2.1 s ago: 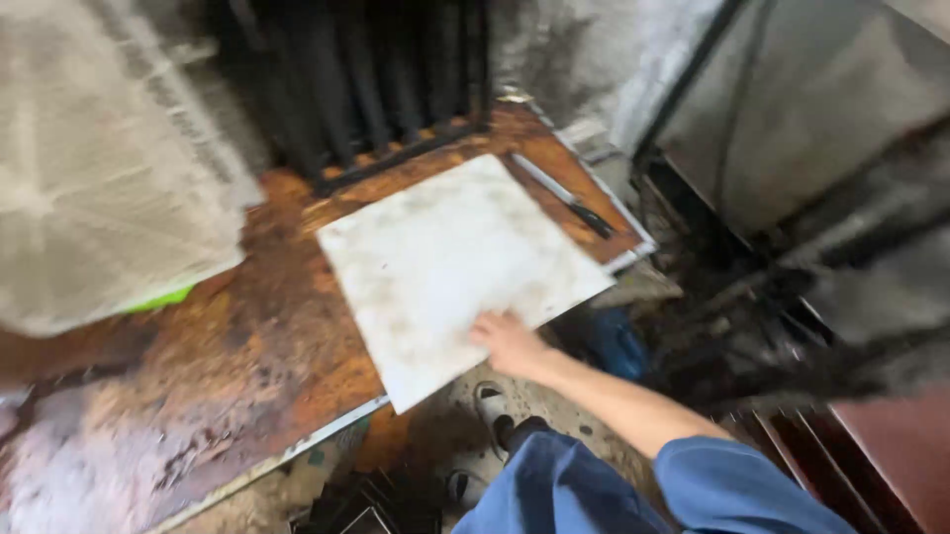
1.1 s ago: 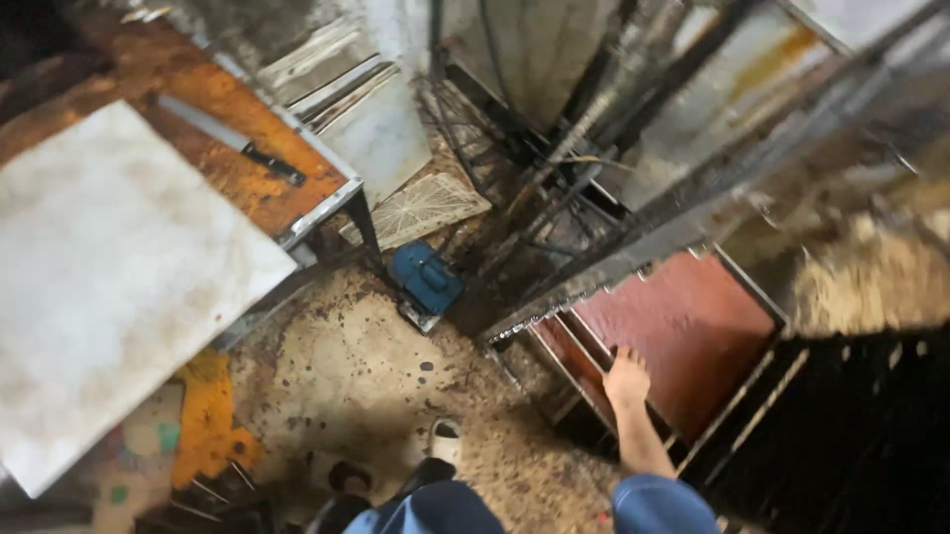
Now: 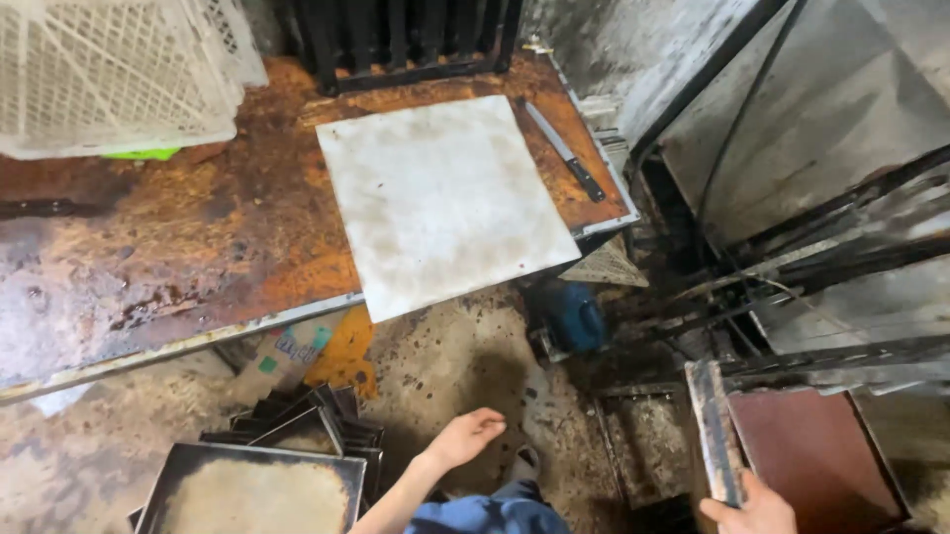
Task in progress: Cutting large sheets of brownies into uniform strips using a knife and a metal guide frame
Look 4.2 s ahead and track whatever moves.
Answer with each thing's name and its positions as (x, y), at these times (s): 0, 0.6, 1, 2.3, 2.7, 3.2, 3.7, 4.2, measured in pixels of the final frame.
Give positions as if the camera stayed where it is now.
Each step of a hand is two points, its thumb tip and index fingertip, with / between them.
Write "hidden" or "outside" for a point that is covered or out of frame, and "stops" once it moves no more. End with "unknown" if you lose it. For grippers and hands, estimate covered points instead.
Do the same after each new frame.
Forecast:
stained metal baking tray: (715, 433) (577, 232) (466, 181) (462, 174) (466, 174) (477, 100) (189, 395) outside
left hand: (502, 427)/(504, 423) (381, 320)/(426, 314) (355, 246)/(382, 257) (387, 241)/(378, 249) (376, 225)/(378, 238) (368, 221)/(380, 232) outside outside
right hand: (714, 503)/(728, 479) (745, 247)/(755, 210) (529, 137)/(535, 127) (556, 188)/(564, 208) (555, 180)/(573, 194) unknown

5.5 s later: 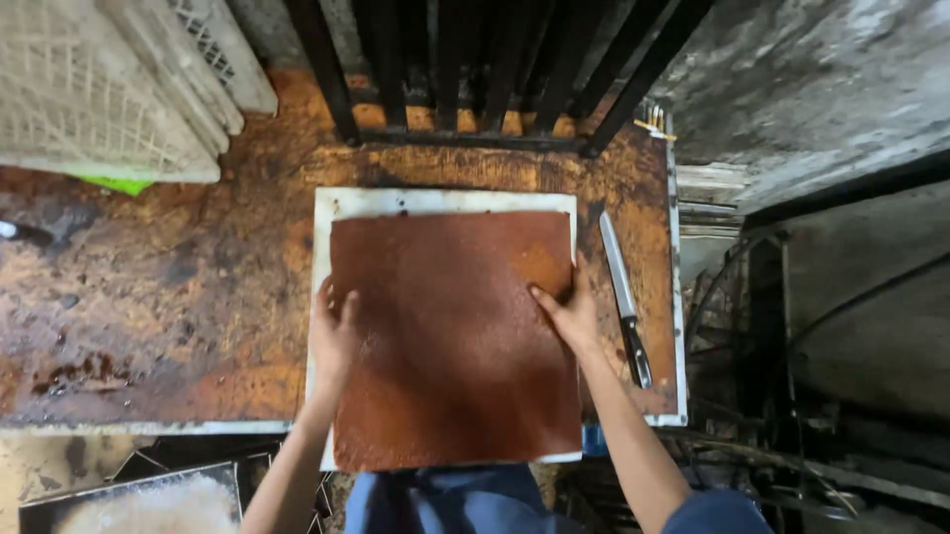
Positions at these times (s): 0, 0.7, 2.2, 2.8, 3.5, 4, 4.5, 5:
white square cutting board: (445, 323) (445, 323) (445, 323) (448, 304) stops
large brownie sheet: (453, 338) (495, 338) (442, 333) (449, 298) stops
black slatted metal guide frame: (482, 67) (482, 67) (482, 67) (482, 67) outside (646, 11) (838, 57) (462, 297)
black slatted metal guide frame: hidden hidden hidden hidden outside outside (487, 24) (487, 24)
left hand: (358, 291)/(327, 277) (278, 377)/(309, 307) (288, 460)/(315, 491) (322, 439)/(328, 474) outside outside outside (231, 338)/(161, 300)
right hand: (530, 284)/(572, 251) (712, 358)/(722, 303) (589, 452)/(571, 471) (572, 427)/(567, 448) outside unknown

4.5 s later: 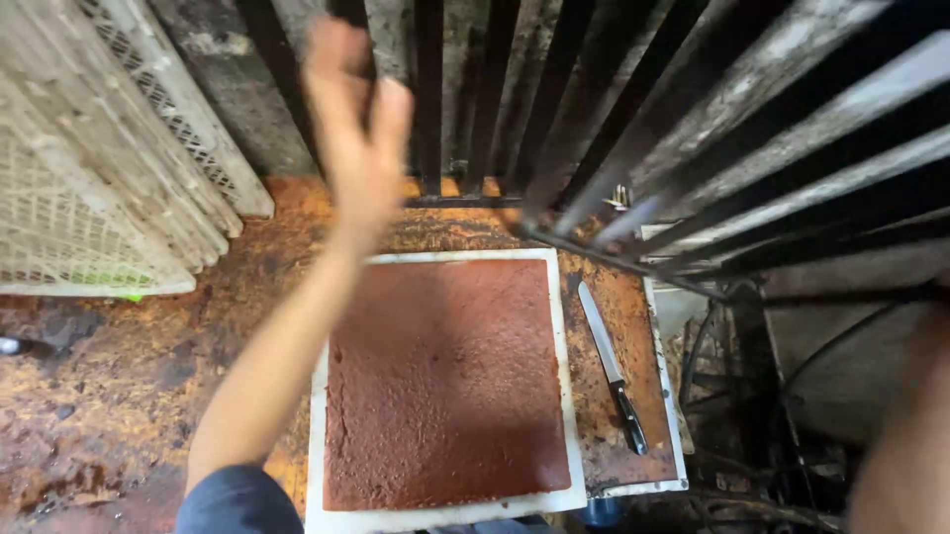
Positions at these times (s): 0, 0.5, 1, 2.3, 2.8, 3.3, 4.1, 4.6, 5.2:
black-handled long knife: (612, 369) (612, 369) (612, 369) (612, 369) (611, 398) (527, 385) (523, 369) (526, 361) (521, 385)
black slatted metal guide frame: (772, 141) (453, 391) (449, 374) (447, 368) (436, 395) stops
left hand: (394, 86)/(331, 27) (243, 453)/(180, 425) (328, 505)/(313, 502) (331, 417)/(307, 396) (511, 519)/(500, 468) (506, 516)/(493, 475) stops
right hand: outside (673, 456)/(663, 413) (575, 521)/(593, 527) (601, 503)/(615, 495) (595, 413)/(614, 386) (511, 390)/(511, 354) (511, 374)/(539, 361) (505, 373)/(532, 370) (511, 379)/(526, 379)

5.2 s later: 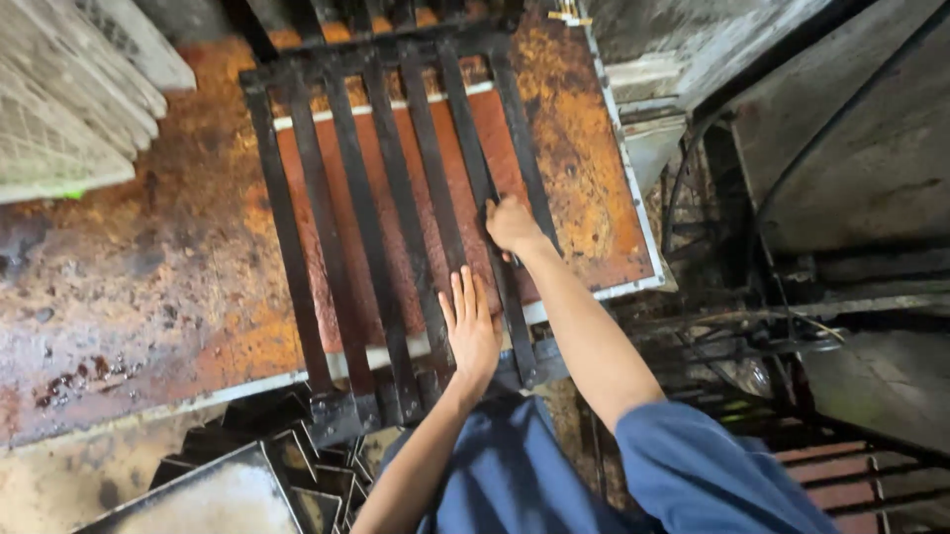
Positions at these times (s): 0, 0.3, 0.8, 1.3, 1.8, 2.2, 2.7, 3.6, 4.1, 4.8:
black-handled long knife: (493, 200) (495, 205) (503, 227) (516, 293) (537, 343) (547, 368) (566, 421) (447, 160) (444, 162) (444, 175)
left hand: (497, 318)/(477, 277) (498, 312)/(477, 274) (498, 316)/(476, 275) (495, 316)/(474, 275) (496, 313)/(474, 274) (496, 309)/(475, 270) (490, 310)/(475, 264) (461, 333)/(451, 283) (462, 328)/(448, 281) (455, 333)/(446, 284)
right hand: (483, 200)/(500, 203) (477, 212)/(499, 222) (490, 231)/(504, 239) (494, 295)/(521, 288) (527, 346)/(540, 366) (542, 386)/(551, 399) (562, 445)/(576, 457) (442, 165)/(463, 166) (433, 168)/(459, 176) (430, 178)/(460, 182)

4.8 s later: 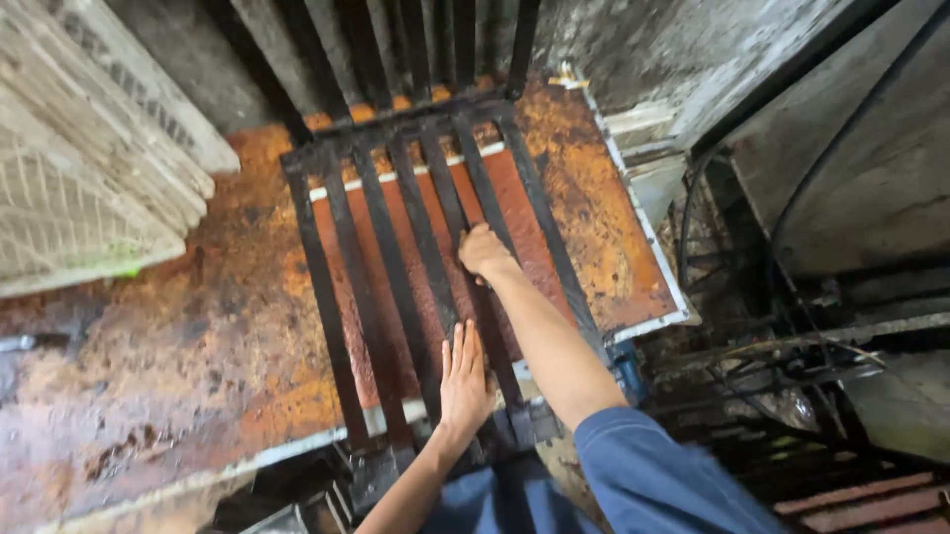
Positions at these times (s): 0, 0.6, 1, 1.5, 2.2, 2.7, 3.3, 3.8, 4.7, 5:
black-handled long knife: (466, 230) (489, 292) (492, 316) (508, 353) (537, 428) (542, 454) (573, 435) (427, 222) (420, 223) (429, 244)
left hand: (488, 382)/(477, 334) (493, 371)/(481, 328) (487, 372)/(474, 327) (484, 375)/(475, 327) (489, 371)/(476, 327) (491, 370)/(476, 326) (454, 380)/(444, 330) (456, 386)/(436, 330) stops
right hand: (454, 234)/(481, 235) (478, 299)/(503, 299) (485, 312)/(502, 314) (496, 345)/(511, 339) (527, 439)/(542, 462) (536, 476)/(555, 495) (554, 489)/(567, 482) (436, 251)/(434, 218) (416, 235)/(417, 202) (428, 255)/(427, 223)

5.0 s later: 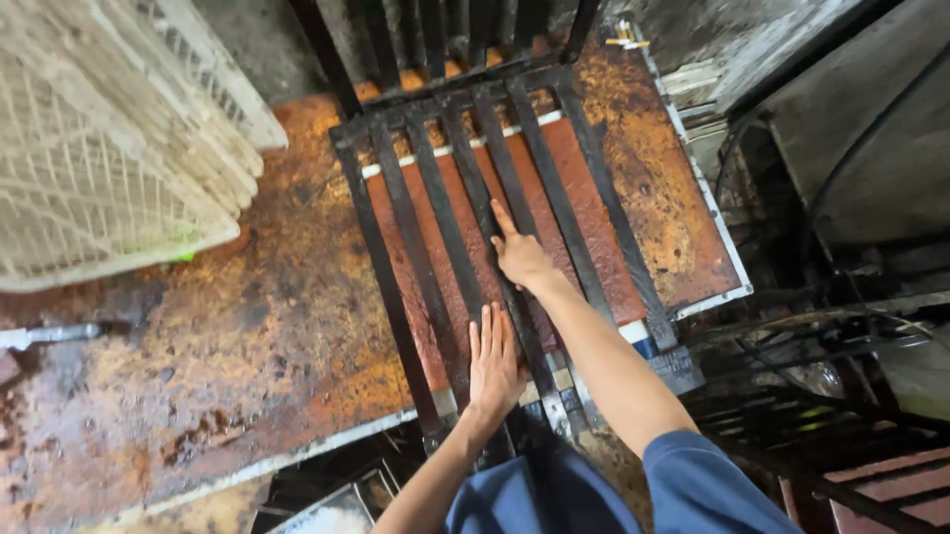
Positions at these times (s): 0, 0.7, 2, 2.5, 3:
black-handled long knife: (497, 225) (506, 258) (521, 312) (550, 397) (568, 444)
right hand: (497, 238)/(495, 203) (499, 271)/(498, 231) (515, 326)/(514, 284) (542, 415)/(540, 365) (560, 464)/(555, 412)

